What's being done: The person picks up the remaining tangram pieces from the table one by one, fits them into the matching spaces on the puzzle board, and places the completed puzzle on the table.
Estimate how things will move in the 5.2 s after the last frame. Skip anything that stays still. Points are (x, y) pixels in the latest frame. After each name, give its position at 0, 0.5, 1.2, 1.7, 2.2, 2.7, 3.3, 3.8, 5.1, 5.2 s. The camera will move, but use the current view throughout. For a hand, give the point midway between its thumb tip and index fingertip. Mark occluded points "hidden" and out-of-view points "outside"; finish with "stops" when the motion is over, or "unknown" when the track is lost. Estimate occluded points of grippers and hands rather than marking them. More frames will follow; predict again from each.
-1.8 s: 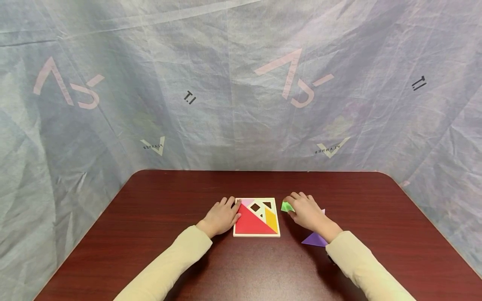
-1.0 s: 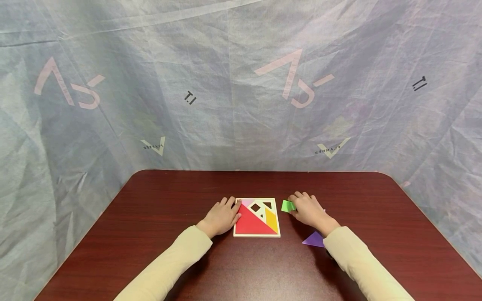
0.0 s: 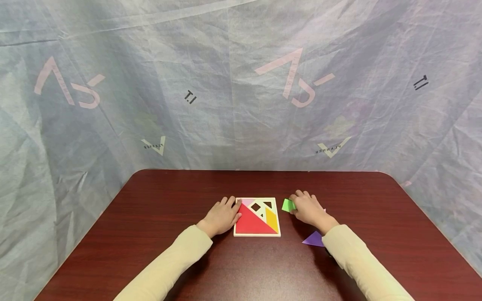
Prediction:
green square tangram piece: (289, 205) (290, 205) (290, 204) (289, 205) (288, 204) (286, 204) (278, 204) (270, 202) (256, 204) (256, 204)
right hand: (292, 207) (292, 206) (293, 204) (291, 202) (291, 200) (290, 199) (282, 199) (274, 198) (259, 201) (259, 201)

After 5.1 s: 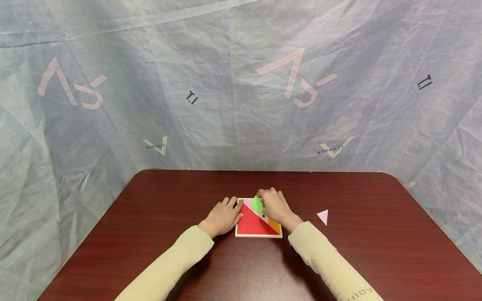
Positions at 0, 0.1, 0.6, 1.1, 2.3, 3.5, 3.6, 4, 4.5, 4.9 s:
right hand: (261, 202) (260, 201) (259, 201) (260, 202) (259, 207) (259, 210) (259, 209) (264, 209) (276, 207) (288, 207)

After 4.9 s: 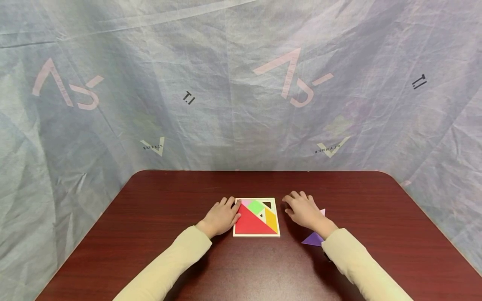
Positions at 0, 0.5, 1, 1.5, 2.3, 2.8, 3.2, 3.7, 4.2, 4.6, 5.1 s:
right hand: (285, 206) (300, 207) (314, 209) (321, 212) (321, 214) (321, 214) (320, 215) (320, 215) (320, 215) (321, 213) (321, 210)

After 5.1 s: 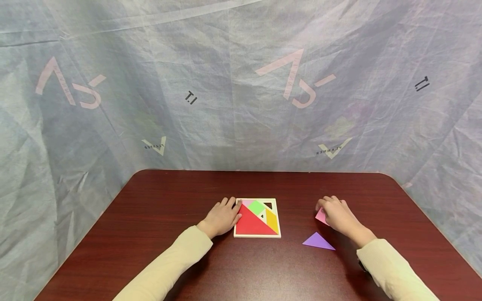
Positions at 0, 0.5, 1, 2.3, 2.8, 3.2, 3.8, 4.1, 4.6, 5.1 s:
small pink triangle tangram piece: (322, 216) (317, 214) (307, 212) (279, 213) (272, 212) (268, 212) (263, 214) stops
right hand: (322, 211) (319, 209) (309, 207) (280, 208) (273, 208) (269, 208) (264, 209) stops

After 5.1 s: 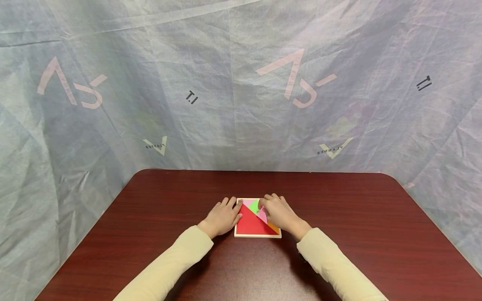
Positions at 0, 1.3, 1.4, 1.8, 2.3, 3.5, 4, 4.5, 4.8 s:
right hand: (264, 211) (264, 214) (264, 213) (263, 213) (265, 213) (266, 216) (274, 213) (285, 215) (292, 217)

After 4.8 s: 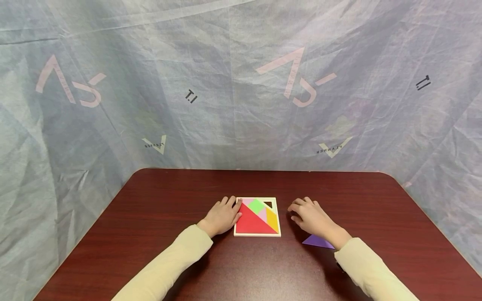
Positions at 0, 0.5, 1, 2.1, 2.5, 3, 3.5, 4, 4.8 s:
purple triangle tangram piece: (317, 242) (317, 242) (317, 242) (316, 239) (315, 238) (315, 233) (315, 233) (315, 232) (313, 226)
right hand: (291, 216) (301, 221) (310, 228) (315, 241) (315, 239) (315, 235) (315, 235) (315, 233) (313, 228)

